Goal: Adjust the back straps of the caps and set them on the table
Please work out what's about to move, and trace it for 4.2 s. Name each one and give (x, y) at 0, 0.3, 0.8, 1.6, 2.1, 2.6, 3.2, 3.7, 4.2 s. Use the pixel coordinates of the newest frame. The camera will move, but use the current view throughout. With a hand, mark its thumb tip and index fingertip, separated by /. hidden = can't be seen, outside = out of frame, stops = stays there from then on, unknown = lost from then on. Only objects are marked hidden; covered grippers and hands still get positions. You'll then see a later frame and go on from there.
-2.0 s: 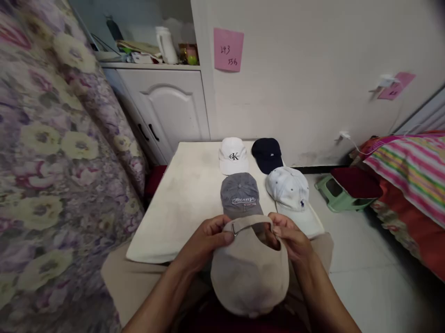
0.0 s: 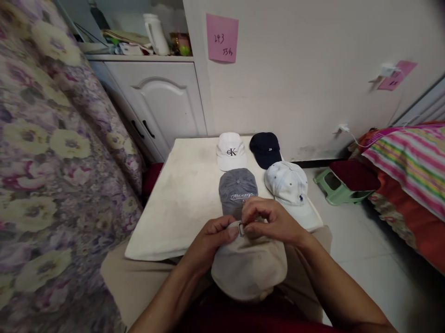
beige baseball cap: (249, 263) (247, 261) (246, 260) (247, 258) (245, 257) (247, 257) (239, 260) (240, 260) (242, 257)
right hand: (244, 232)/(246, 227) (247, 230)/(237, 228) (246, 227)/(238, 227) (249, 217)/(245, 216) (247, 224)/(244, 220) (249, 230)/(247, 224) (242, 240)/(237, 226) (246, 228)/(245, 230) (247, 223)/(249, 228)

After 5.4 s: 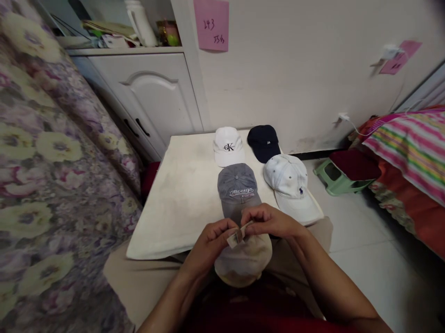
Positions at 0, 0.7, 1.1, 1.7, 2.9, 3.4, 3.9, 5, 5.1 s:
beige baseball cap: (243, 256) (235, 254) (225, 259) (213, 253) hidden (161, 186) (182, 155) (182, 164) (182, 164)
left hand: (240, 230)/(237, 242) (219, 217)/(220, 222) (199, 218)/(200, 224) (177, 218)/(185, 218) unknown
right hand: (246, 235)/(243, 233) (258, 224)/(245, 219) (254, 222)/(248, 217) (244, 216)/(235, 204) (216, 206)/(215, 197) (206, 247)/(209, 245) (208, 247)/(209, 245) stops

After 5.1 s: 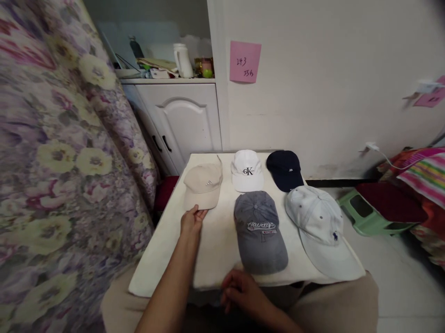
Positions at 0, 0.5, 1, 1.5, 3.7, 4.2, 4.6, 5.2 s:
gray cap with white lettering: (259, 229) (259, 229) (259, 229) (262, 229) (300, 328) outside outside outside
left hand: (195, 202)/(196, 201) (197, 207)/(196, 205) (211, 228)/(211, 225) (234, 230)/(230, 225) (224, 292)/(235, 272) (252, 330)/(254, 318) outside/(262, 331) (268, 332)/outside
right hand: (224, 294)/(224, 290) (223, 292)/(225, 288) (274, 269)/(272, 266) (289, 248)/(288, 245) (369, 282)/(335, 272) (334, 329)/(324, 315) outside outside/(270, 315)

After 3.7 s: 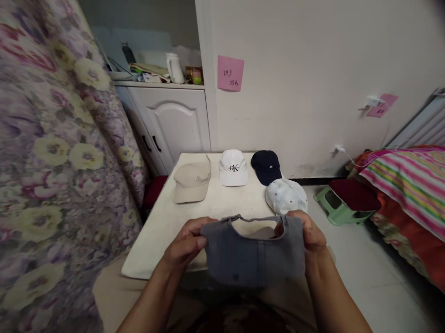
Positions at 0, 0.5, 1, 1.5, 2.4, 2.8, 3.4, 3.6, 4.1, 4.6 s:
gray cap with white lettering: (254, 253) (250, 286) (250, 300) (250, 299) (246, 294) (243, 293) stops
left hand: (206, 241)/(216, 233) (226, 269)/(229, 267) (233, 276)/(236, 276) (239, 272)/(237, 278) (232, 266)/(235, 269) (237, 261)/(233, 261) (237, 260)/(233, 269) (237, 260)/(234, 267) (235, 263)/(233, 270) (235, 263)/(232, 269)
right hand: (301, 226)/(288, 231) (284, 266)/(281, 263) (270, 285)/(266, 283) (244, 285)/(241, 264) (239, 269)/(237, 260) (238, 268)/(236, 258) (236, 266)/(233, 263) (239, 259)/(235, 260) (241, 268)/(235, 263) (243, 272)/(240, 265)

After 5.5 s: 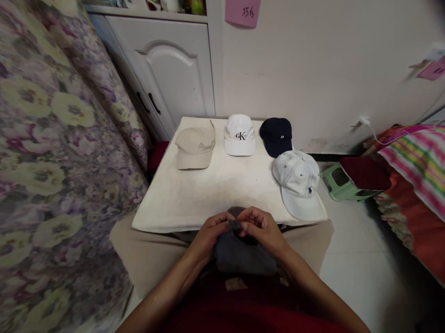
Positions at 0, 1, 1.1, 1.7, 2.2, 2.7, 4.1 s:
left hand: (236, 224)/(235, 228) (237, 225)/(235, 227) (234, 219)/(233, 221) (234, 231)/(234, 234) (233, 226)/(232, 232) (234, 228)/(234, 232) (230, 217)/(232, 221)

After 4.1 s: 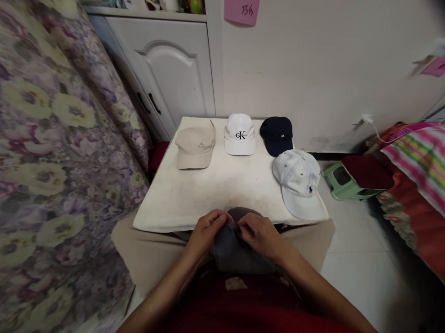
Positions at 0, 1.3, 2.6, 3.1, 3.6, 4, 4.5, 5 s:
left hand: (229, 217)/(232, 221) (234, 226)/(231, 226) (235, 226)/(229, 226) (235, 227)/(232, 223) (236, 226)/(232, 224) (237, 226)/(233, 225) stops

